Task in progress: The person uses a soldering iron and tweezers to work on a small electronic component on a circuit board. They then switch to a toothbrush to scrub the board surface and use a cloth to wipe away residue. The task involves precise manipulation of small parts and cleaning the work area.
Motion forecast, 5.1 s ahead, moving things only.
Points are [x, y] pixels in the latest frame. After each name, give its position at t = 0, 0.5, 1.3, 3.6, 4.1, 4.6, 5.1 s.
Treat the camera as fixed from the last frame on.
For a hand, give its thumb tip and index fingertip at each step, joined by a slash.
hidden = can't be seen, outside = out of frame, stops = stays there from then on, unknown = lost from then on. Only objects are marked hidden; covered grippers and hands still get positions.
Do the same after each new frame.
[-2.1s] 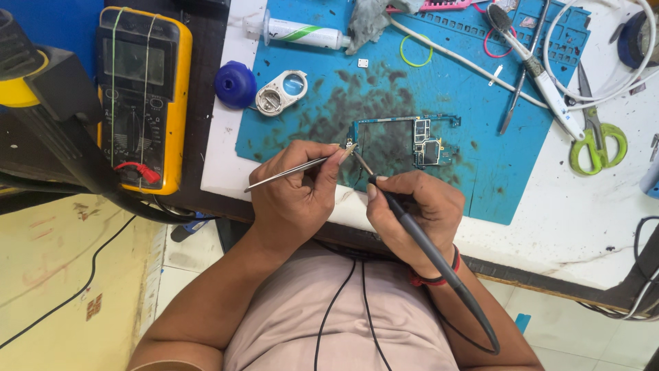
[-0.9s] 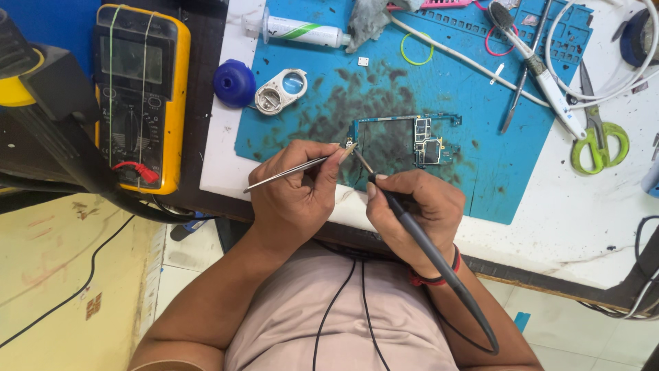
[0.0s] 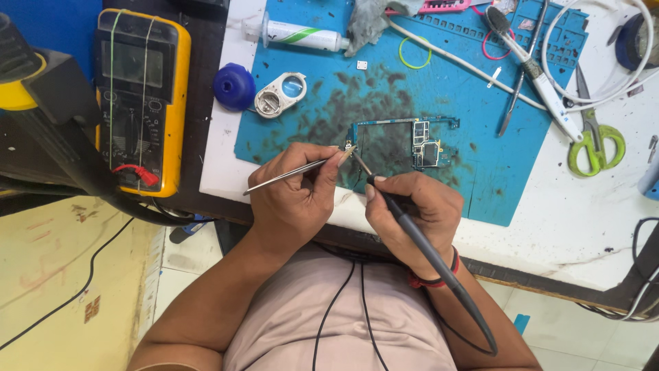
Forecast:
metal tweezers: [295, 172] [295, 172] [294, 173] [273, 243] [290, 235] [288, 229] [407, 197]
left hand: [340, 156]/[328, 154] [341, 156]/[329, 154] [340, 156]/[328, 154] [319, 241]/[314, 231] [334, 240]/[325, 231] [337, 232]/[329, 225] [402, 234]/[392, 202]

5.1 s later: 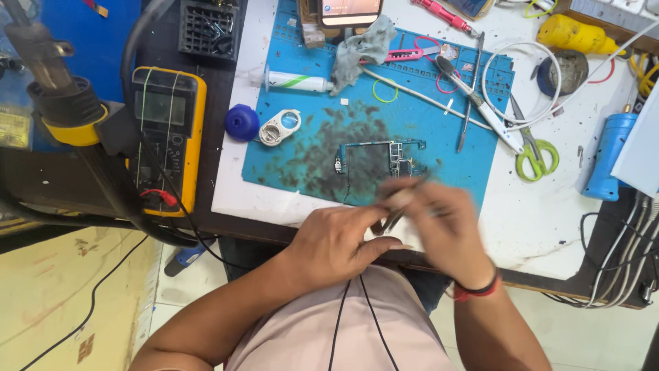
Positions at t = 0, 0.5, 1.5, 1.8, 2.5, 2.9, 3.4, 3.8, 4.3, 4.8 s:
metal tweezers: [395, 214] [433, 200] [503, 174] stops
white toothbrush: [478, 102] [484, 100] [400, 195] [391, 203] [382, 191] [391, 197] [382, 193] [392, 196] [410, 182] [387, 198]
phone circuit board: [390, 153] [390, 153] [400, 135] [399, 135] [397, 129] [399, 127] [396, 128] [398, 127] [395, 127] [391, 126]
left hand: [394, 246]/[384, 220] [333, 183]/[330, 154] [361, 188]/[344, 157] [357, 202]/[354, 179] [351, 194]/[352, 176] stops
right hand: [400, 196]/[387, 190] [493, 111]/[491, 100] [403, 212]/[398, 190] [395, 233]/[383, 199] [390, 224]/[377, 190] [395, 228]/[382, 196] [388, 224]/[377, 191] [393, 229]/[382, 196] [410, 208]/[405, 185] [391, 229]/[379, 197]

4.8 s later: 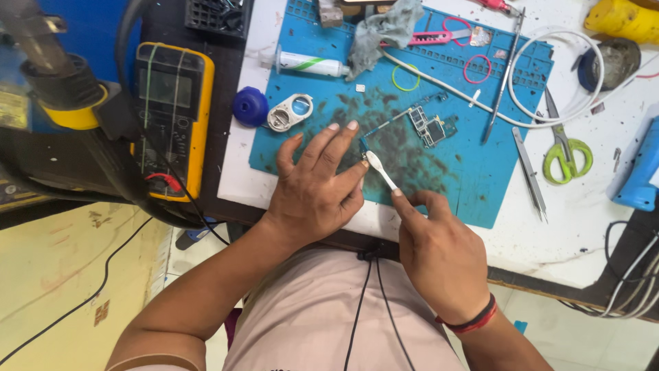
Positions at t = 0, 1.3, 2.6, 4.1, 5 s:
white toothbrush: [403, 200] [547, 139] stops
thin metal scraper tool: [505, 76] [505, 76] [444, 163] [444, 167] [441, 169]
right hand: [404, 224]/[393, 190] [491, 129]/[520, 124] [391, 160]/[396, 156] stops

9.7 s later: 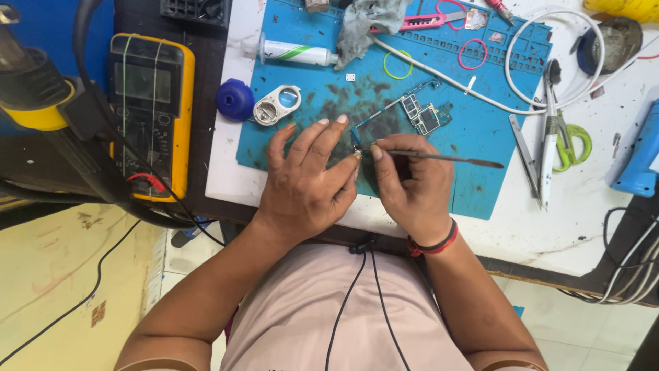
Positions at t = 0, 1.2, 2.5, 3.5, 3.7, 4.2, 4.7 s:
thin metal scraper tool: [431, 157] [471, 144] [443, 165] [435, 168] stops
left hand: [353, 176]/[354, 158] [351, 180]/[337, 180] [367, 183]/[353, 154] stops
right hand: [380, 147]/[386, 142] [421, 145]/[427, 137] [391, 150]/[400, 149] [386, 152]/[396, 154] stops

